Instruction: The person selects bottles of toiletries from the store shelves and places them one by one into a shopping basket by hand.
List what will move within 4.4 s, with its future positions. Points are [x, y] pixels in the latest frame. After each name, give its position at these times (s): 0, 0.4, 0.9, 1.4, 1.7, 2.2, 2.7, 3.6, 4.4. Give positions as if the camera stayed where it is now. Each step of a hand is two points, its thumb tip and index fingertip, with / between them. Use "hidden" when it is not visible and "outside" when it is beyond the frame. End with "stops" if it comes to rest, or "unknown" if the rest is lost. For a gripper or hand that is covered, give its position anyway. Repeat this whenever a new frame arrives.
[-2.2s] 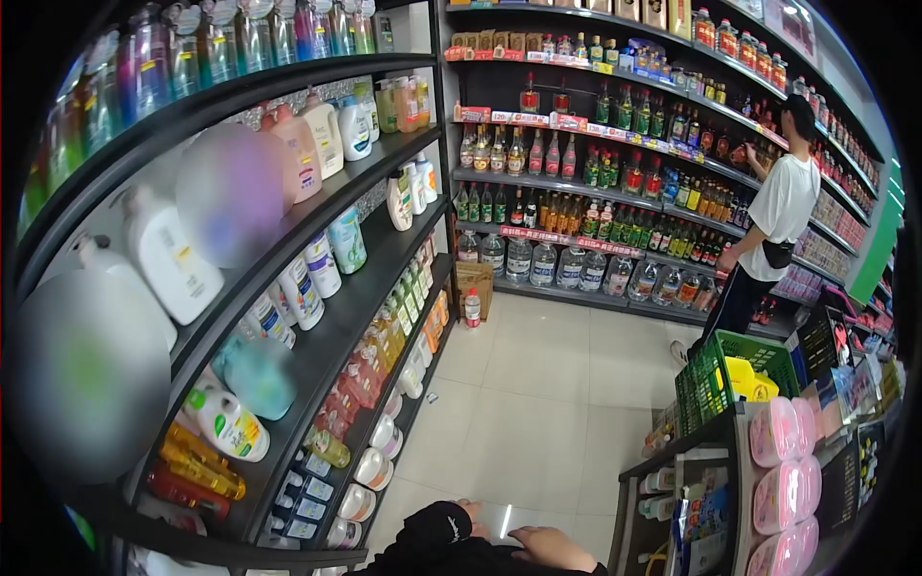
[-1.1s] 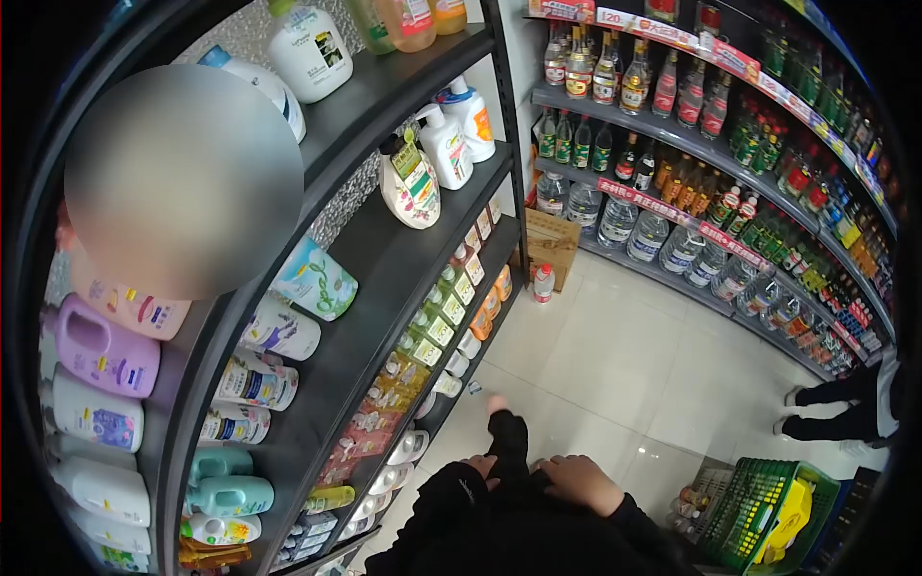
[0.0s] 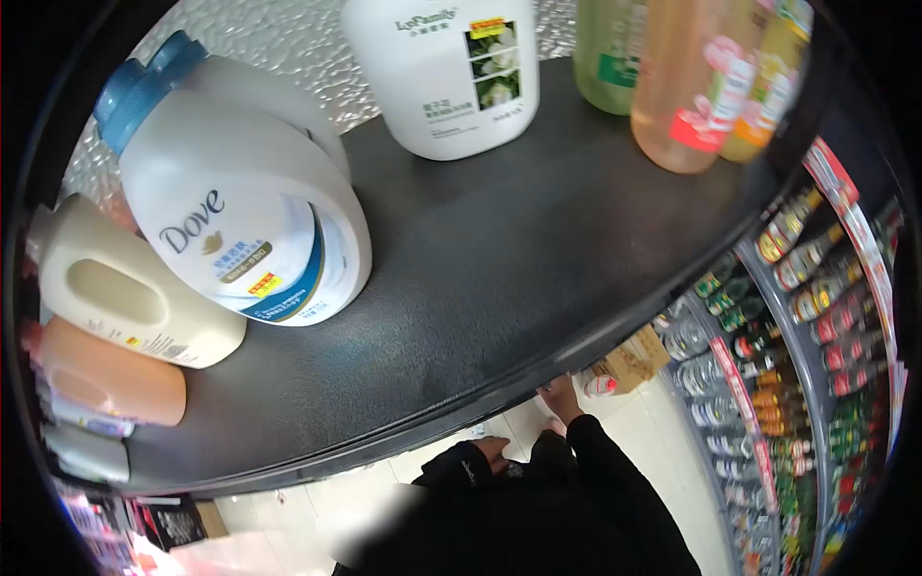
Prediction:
clear pink pump bottle: hidden hidden hidden [586, 398] [581, 435] [521, 494] outside [252, 575] outside
left hand: [504, 463]/[506, 441] [514, 454]/[510, 440] [520, 448]/[510, 440] [559, 440]/[545, 428] [567, 440]/[543, 418] [533, 496]/[498, 470] outside/[379, 574] [284, 570]/[270, 560] outside
right hand: [535, 389]/[542, 370] [531, 378]/[532, 366] [540, 372]/[542, 359] [578, 410]/[578, 394] [586, 452]/[577, 430] [525, 519]/[505, 508] outside outside outside

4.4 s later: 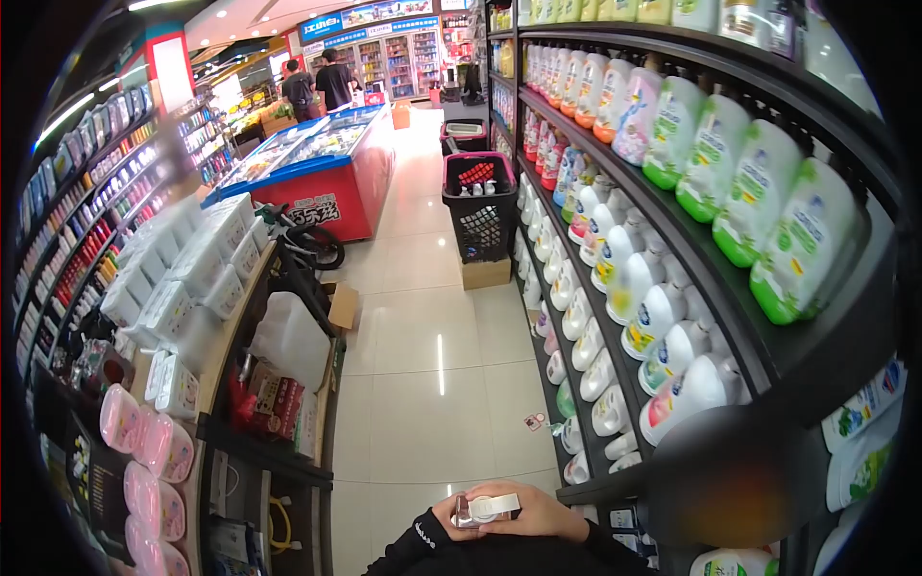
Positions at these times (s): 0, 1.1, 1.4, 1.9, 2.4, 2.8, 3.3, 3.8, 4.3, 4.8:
clear pink pump bottle: [480, 510] [422, 220] [411, 177] [421, 151] [451, 134] [463, 146] [471, 178] [473, 219] [474, 238] [476, 227]
left hand: [480, 535]/[484, 507] [436, 279]/[445, 275] [421, 226]/[430, 216] [427, 190]/[432, 185] [450, 167]/[458, 163] [465, 177]/[468, 178] [475, 201]/[480, 209] [471, 262]/[475, 265] [476, 283]/[478, 286] [481, 265]/[483, 270]
right hand: [487, 528]/[473, 500] [426, 229]/[417, 218] [414, 190]/[406, 184] [426, 164]/[420, 159] [456, 143]/[451, 140] [463, 152]/[460, 149] [468, 186]/[471, 182] [469, 203]/[475, 199] [468, 217]/[477, 217] [471, 212]/[476, 212]

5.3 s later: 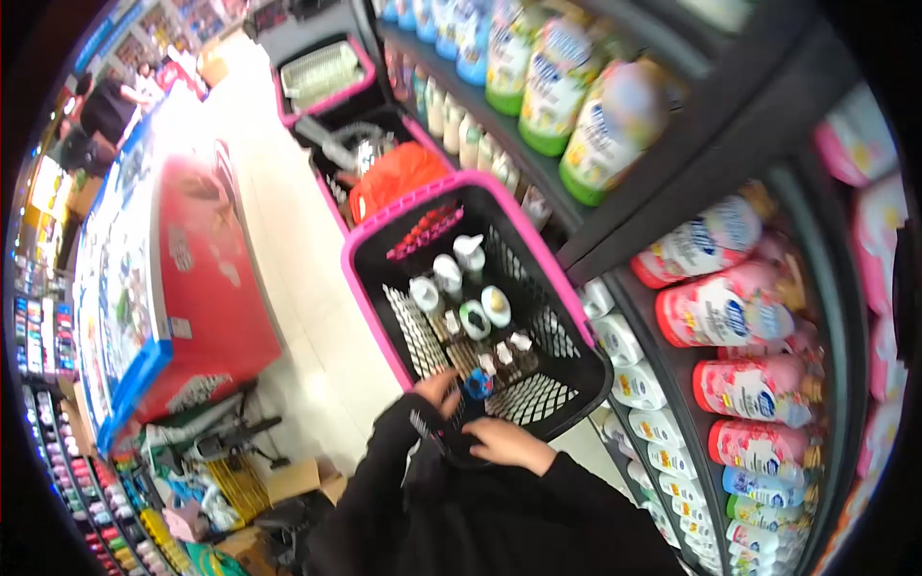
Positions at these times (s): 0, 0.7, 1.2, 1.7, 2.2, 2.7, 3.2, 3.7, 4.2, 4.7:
left hand: [457, 394]/[455, 370] [423, 541]/[433, 507] outside/[432, 559] outside outside outside outside outside outside outside
right hand: [473, 450]/[467, 431] [459, 544]/[462, 527] outside outside outside outside outside outside outside outside

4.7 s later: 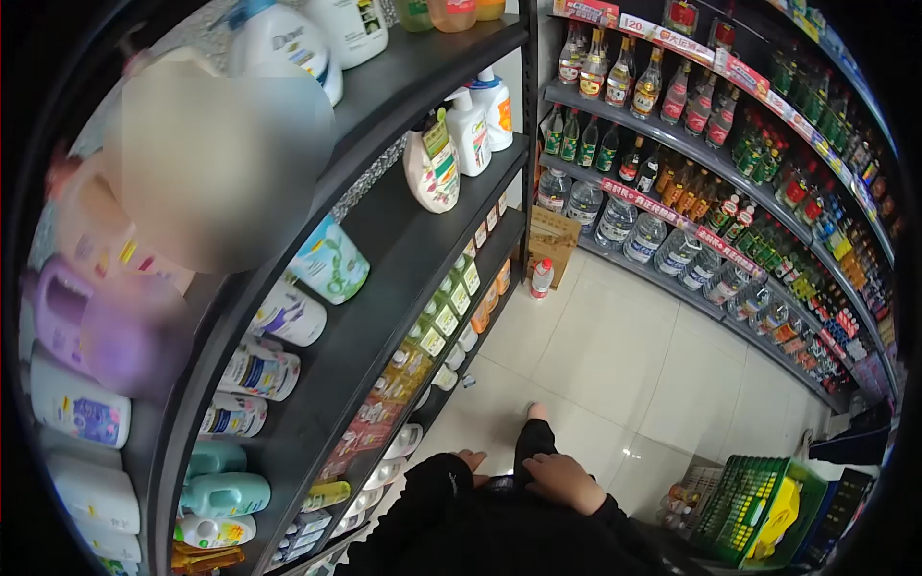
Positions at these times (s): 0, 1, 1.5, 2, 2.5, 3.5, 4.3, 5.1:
clear green pump bottle: hidden hidden hidden hidden hidden [512, 257] [544, 422] outside
left hand: [489, 479]/[483, 454] [501, 318]/[489, 312] [478, 360]/[461, 356] [490, 315]/[479, 325] [495, 316]/[491, 327] [530, 280]/[500, 288] [549, 406]/[515, 424] outside/[420, 571]
right hand: [532, 488]/[531, 467] [528, 300]/[515, 289] [482, 278]/[469, 264] [475, 277]/[464, 266] [470, 275]/[460, 264] [527, 250]/[502, 244] [561, 410]/[522, 438] outside

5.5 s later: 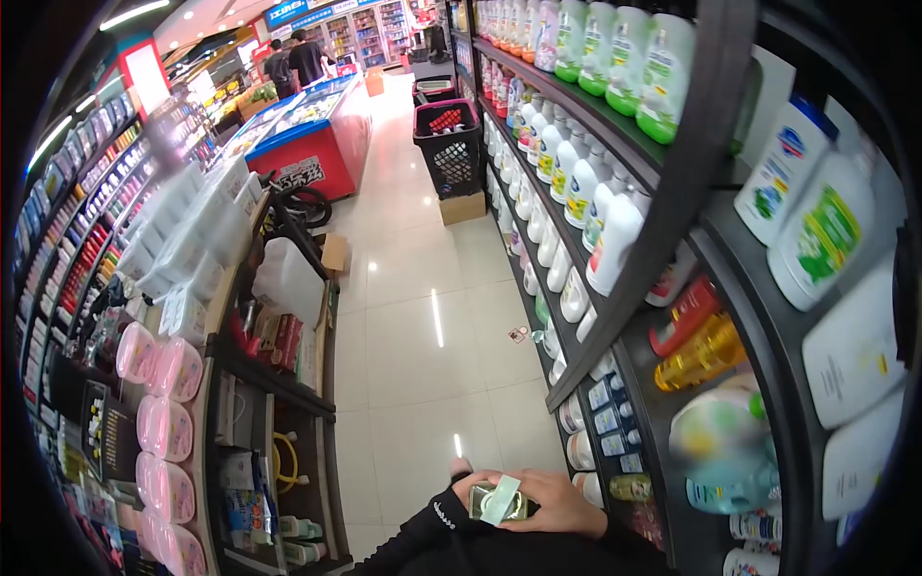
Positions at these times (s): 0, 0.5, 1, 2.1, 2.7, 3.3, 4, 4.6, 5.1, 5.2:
clear green pump bottle: [498, 503] [400, 312] [399, 215] [393, 116] [425, 103] [437, 125] [438, 150] [441, 168] stops
left hand: [503, 511]/[505, 480] [415, 335]/[426, 331] [416, 247]/[423, 247] [398, 141]/[401, 134] [424, 123]/[428, 119] [431, 134]/[439, 142] [436, 152]/[432, 164] [437, 182]/[426, 186] [438, 181]/[438, 182] [440, 174]/[441, 175]
right hand: [503, 525]/[496, 480] [394, 317]/[392, 283] [395, 195]/[393, 180] [394, 111]/[397, 107] [426, 102]/[430, 98] [435, 126]/[443, 127] [432, 160]/[441, 159] [434, 165]/[443, 169] [432, 163]/[440, 167] [431, 159]/[437, 161]

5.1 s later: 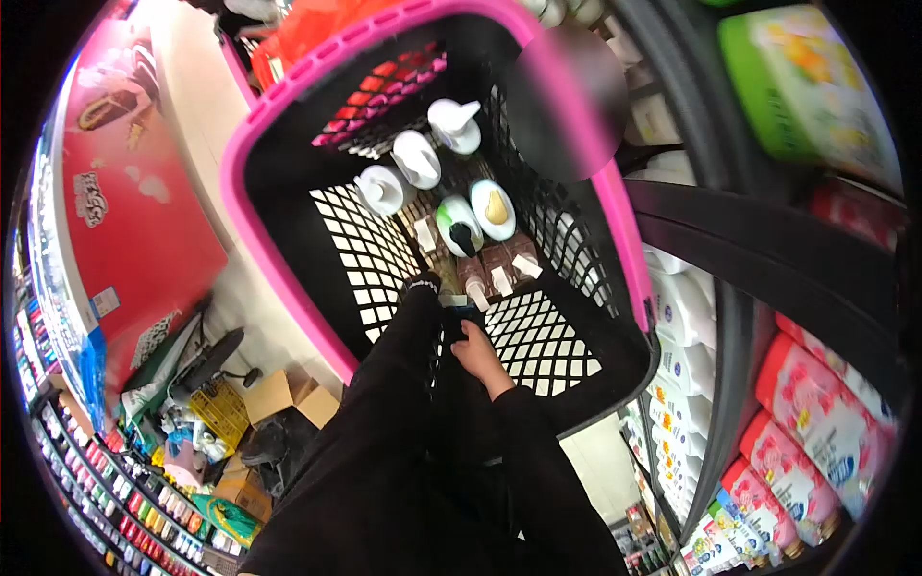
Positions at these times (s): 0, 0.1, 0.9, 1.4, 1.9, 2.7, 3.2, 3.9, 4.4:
left hand: [435, 271]/[432, 266] [439, 266]/[437, 260] [427, 501]/[444, 485] [459, 564]/[474, 553] outside outside outside outside outside
right hand: [451, 346]/[464, 319] [452, 355]/[458, 329] [444, 553]/[463, 536] outside outside outside outside outside outside

